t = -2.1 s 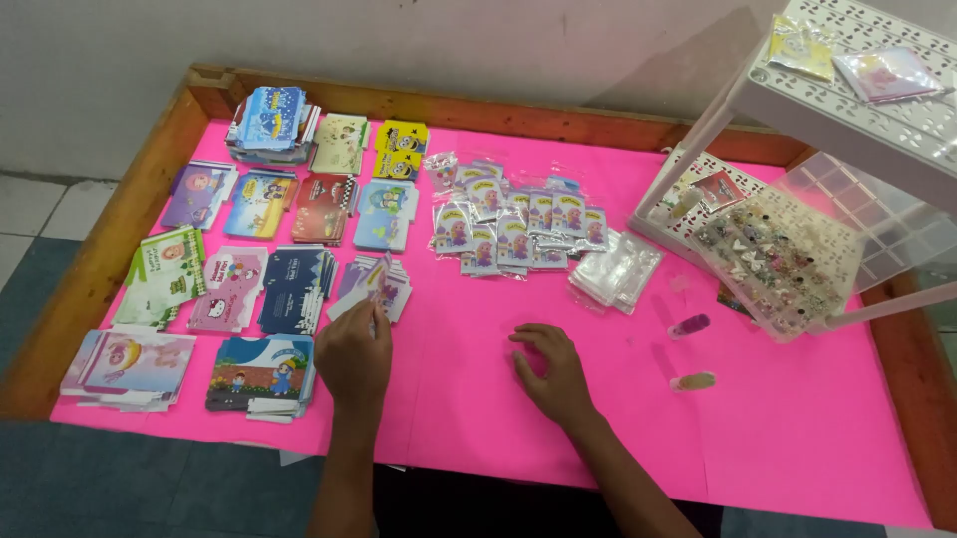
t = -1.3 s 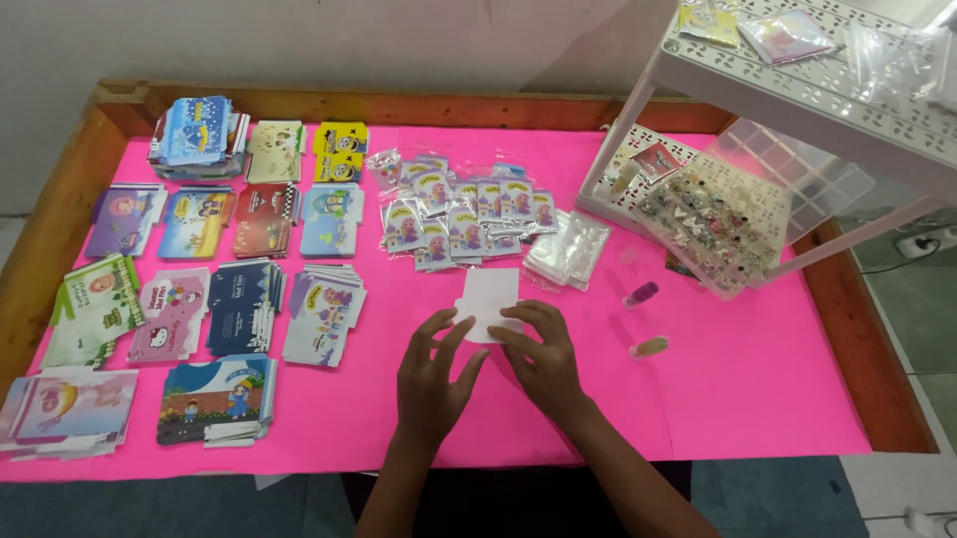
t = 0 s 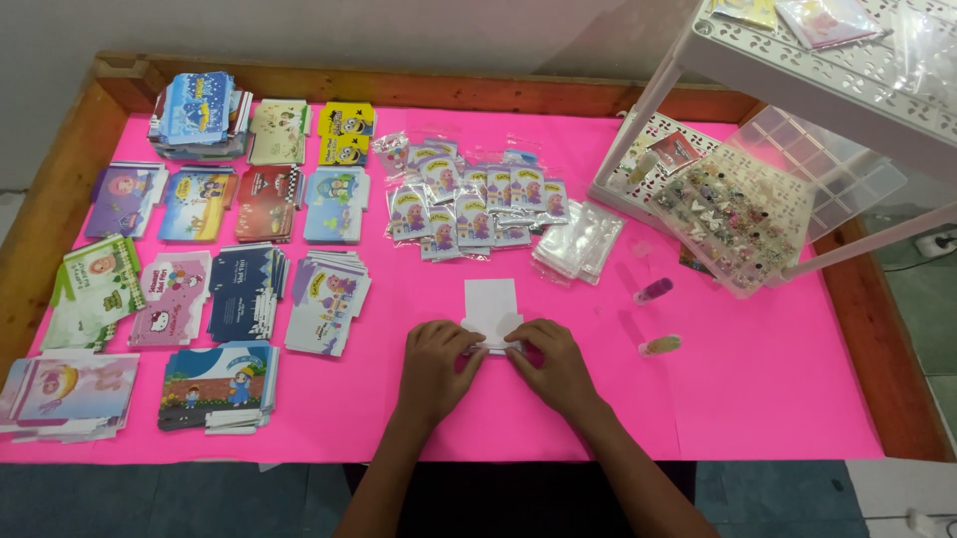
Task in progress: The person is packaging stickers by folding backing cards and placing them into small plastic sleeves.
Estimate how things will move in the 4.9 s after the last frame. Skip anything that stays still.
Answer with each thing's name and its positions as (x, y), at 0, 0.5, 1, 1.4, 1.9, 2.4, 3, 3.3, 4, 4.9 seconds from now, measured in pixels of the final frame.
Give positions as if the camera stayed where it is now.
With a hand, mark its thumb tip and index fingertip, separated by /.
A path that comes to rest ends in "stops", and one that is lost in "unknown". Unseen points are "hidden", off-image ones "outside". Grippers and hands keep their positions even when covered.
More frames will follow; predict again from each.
white and purple printed folding card: (490, 315) (491, 315) (492, 317) (492, 316) (492, 318) (488, 319) (458, 339) (457, 344) (450, 327) (501, 320)
left hand: (483, 350)/(481, 340) (481, 351)/(480, 338) (469, 352)/(478, 337) (512, 382)/(505, 358) (473, 367)/(463, 359) (502, 366)/(496, 357) (491, 375)/(485, 370) (500, 404)/(487, 369) (459, 363)/(451, 363) (488, 351)/(483, 346)
right hand: (509, 351)/(505, 342) (505, 353)/(506, 340) (518, 351)/(513, 343) (517, 350)/(513, 341) (516, 350)/(513, 341) (518, 371)/(498, 350) (491, 350)/(488, 321) (490, 350)/(489, 338) (467, 360)/(462, 354) (509, 351)/(511, 345)

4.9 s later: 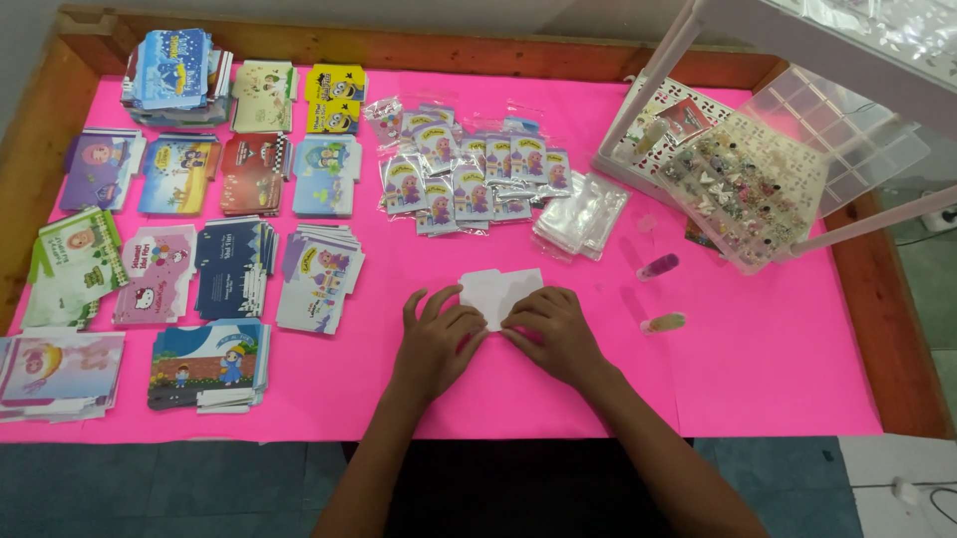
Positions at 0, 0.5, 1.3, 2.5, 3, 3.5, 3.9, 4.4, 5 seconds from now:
left hand: (484, 331)/(480, 326) (480, 325)/(481, 313) (511, 353)/(503, 335) (461, 337)/(456, 319) (471, 327)/(469, 317) (486, 332)/(463, 316) (477, 329)/(467, 315) (474, 327)/(468, 315) (470, 325)/(466, 311)
right hand: (506, 330)/(508, 325) (503, 322)/(504, 314) (505, 320)/(505, 314) (496, 322)/(502, 312) (534, 299)/(540, 291) (517, 299)/(517, 284) (522, 293)/(539, 251) (518, 292)/(529, 271) (499, 317)/(496, 303)

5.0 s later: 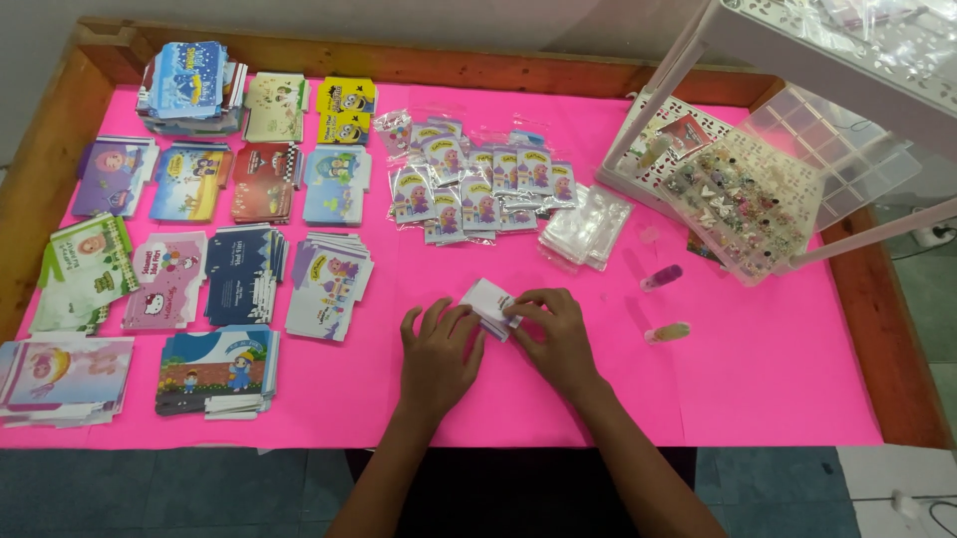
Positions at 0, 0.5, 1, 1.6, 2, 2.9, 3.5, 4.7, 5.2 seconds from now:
small pale glue bottle: (653, 152) (653, 152) (653, 152) (653, 152) (653, 152) (653, 152) (653, 152) (659, 156) (654, 215)
left hand: (481, 334)/(477, 320) (473, 334)/(473, 328) (476, 334)/(476, 327) (481, 326)/(480, 318) (490, 314)/(494, 294) (487, 314)/(493, 293) (482, 317)/(491, 291) (506, 330)/(493, 294) (484, 310)/(479, 286)
right hand: (509, 326)/(507, 312) (500, 344)/(497, 325) (498, 343)/(493, 332) (497, 340)/(495, 331) (498, 342)/(495, 327) (504, 346)/(513, 304) (502, 349)/(519, 308) (657, 168)/(687, 130) (634, 229)/(645, 208)

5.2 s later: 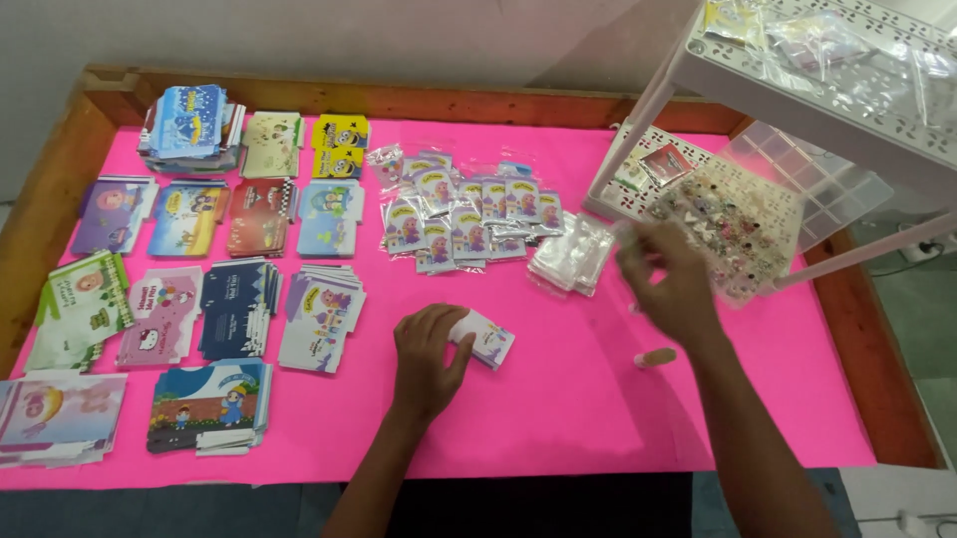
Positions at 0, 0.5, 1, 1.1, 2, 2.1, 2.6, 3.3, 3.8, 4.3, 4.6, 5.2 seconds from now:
small pale glue bottle: (631, 241) (526, 367) (521, 366) (569, 349) (589, 334) (589, 328) (579, 330) (523, 322) (507, 341) (520, 325) (509, 338) (514, 332)
left hand: (472, 337)/(466, 313) (521, 367)/(505, 357) (490, 334)/(488, 388) (425, 327)/(426, 366) (487, 368)/(501, 331) (474, 364)/(499, 335) (483, 329)/(488, 323) (485, 340)/(474, 329) (484, 348)/(472, 327) stops
right hand: (613, 254)/(623, 234) (519, 372)/(505, 354) (515, 371)/(509, 354) (558, 350)/(554, 336) (584, 333)/(593, 313) (579, 325)/(592, 313) (573, 342)/(599, 320) (509, 335)/(512, 324) (492, 355)/(502, 339) (507, 341)/(520, 321) (495, 354)/(507, 336) (498, 347)/(505, 327)

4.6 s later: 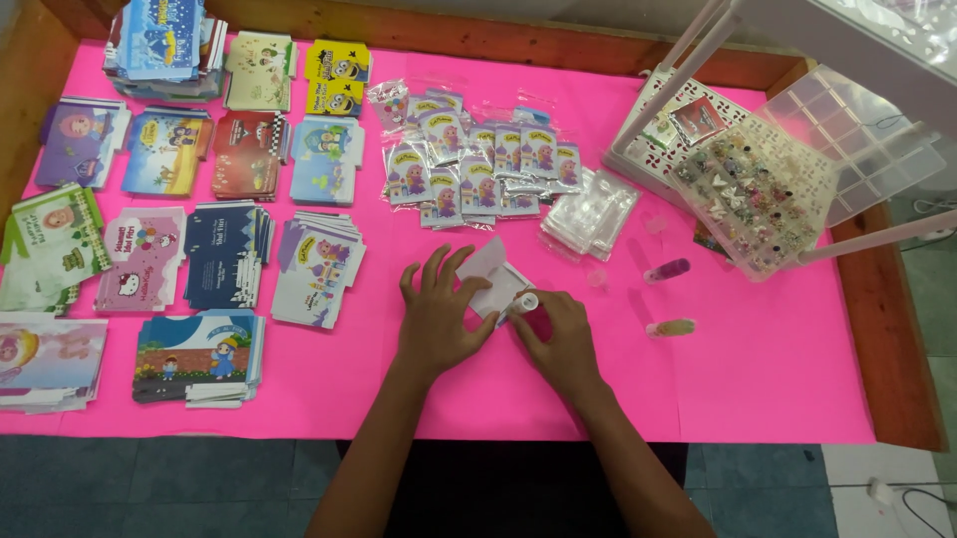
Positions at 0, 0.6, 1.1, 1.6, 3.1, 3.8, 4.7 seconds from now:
white and purple printed folding card: (493, 282) (491, 282) (490, 281) (498, 291) (498, 289) (496, 293) (493, 307)
small pale glue bottle: (523, 303) (530, 298) (538, 290) (544, 294) (538, 287) (604, 276) (643, 262)
left hand: (492, 315)/(484, 288) (496, 314)/(483, 288) (495, 314)/(482, 288) (486, 314)/(488, 292) (473, 321)/(487, 289) (477, 315)/(488, 291) (486, 314)/(471, 297)
right hand: (506, 318)/(519, 300) (510, 312)/(519, 291) (521, 303)/(532, 284) (525, 306)/(531, 288) (523, 300)/(532, 279) (593, 293)/(592, 268) (637, 271)/(643, 255)

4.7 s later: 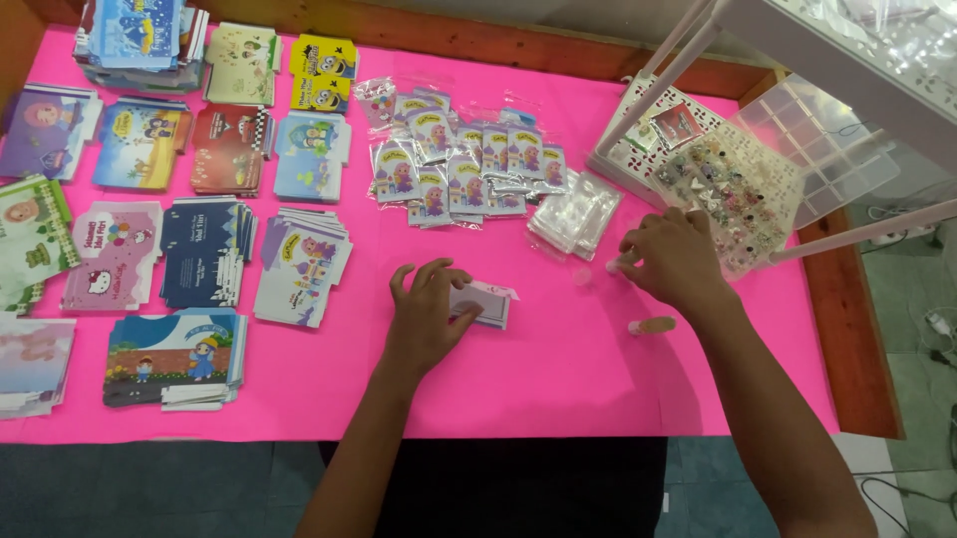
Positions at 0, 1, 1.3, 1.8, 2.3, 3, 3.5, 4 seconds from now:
left hand: (473, 311)/(459, 293) (476, 312)/(460, 294) (478, 311)/(460, 293) (472, 314)/(470, 286) (472, 313)/(480, 291) stops
right hand: (620, 268)/(625, 253) (644, 266)/(644, 258) (641, 260)/(655, 261) (503, 319)/(500, 309) (501, 315)/(502, 288) (492, 327)/(494, 298) (496, 325)/(495, 296) (502, 315)/(500, 287)

